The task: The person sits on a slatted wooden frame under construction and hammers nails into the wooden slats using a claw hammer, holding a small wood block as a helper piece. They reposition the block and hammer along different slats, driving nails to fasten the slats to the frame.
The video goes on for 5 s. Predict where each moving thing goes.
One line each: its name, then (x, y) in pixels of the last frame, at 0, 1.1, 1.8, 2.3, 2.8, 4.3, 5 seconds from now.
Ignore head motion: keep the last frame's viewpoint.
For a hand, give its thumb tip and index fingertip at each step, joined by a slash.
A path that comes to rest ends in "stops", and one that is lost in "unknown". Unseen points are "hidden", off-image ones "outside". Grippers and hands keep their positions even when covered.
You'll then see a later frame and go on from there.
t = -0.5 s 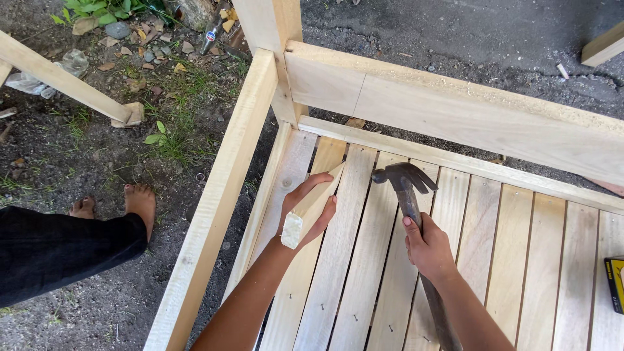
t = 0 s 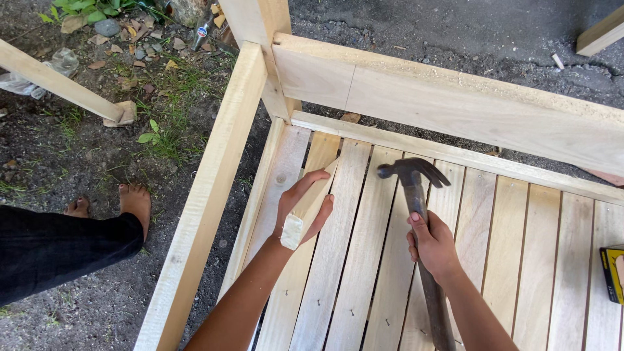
claw hammer with wooden handle: (426, 249) (424, 252) (421, 253) (422, 253) (425, 252) (403, 199) (409, 196)
small pale wood block: (310, 205) (320, 210) (367, 250) (287, 192) (302, 199) (276, 182) (272, 178)
left hand: (328, 195)/(324, 175) (341, 203)/(338, 183) (371, 232)/(367, 204) (305, 184)/(298, 166) (323, 185)/(318, 165) (304, 170)/(293, 153) (299, 167)/(287, 152)
right hand: (413, 212)/(409, 226) (411, 218)/(409, 231) (407, 218)/(406, 232) (407, 216)/(407, 228) (412, 219)/(413, 234) (388, 183)/(401, 188) (387, 178)/(402, 191)

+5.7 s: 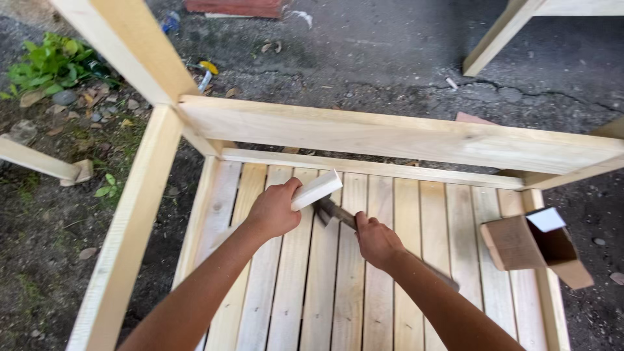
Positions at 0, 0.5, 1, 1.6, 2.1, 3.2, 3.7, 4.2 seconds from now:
claw hammer with wooden handle: (380, 244) (408, 262) (408, 262) (408, 262) (408, 262) (408, 262) (415, 258) (403, 256)
small pale wood block: (310, 193) (348, 221) (304, 232) (311, 265) stops
left hand: (294, 209)/(298, 190) (334, 235)/(315, 217) (306, 234)/(278, 234) (288, 269)/(264, 260) (302, 263)/(272, 257) (308, 245)/(280, 236) (306, 241)/(277, 233) (305, 238)/(277, 228)
right hand: (360, 234)/(364, 225) (404, 219)/(393, 203) (341, 190)/(326, 177) (308, 242)/(294, 233) (313, 238)/(297, 230) (318, 239)/(301, 225) (376, 240)/(375, 198) (376, 244)/(392, 226)

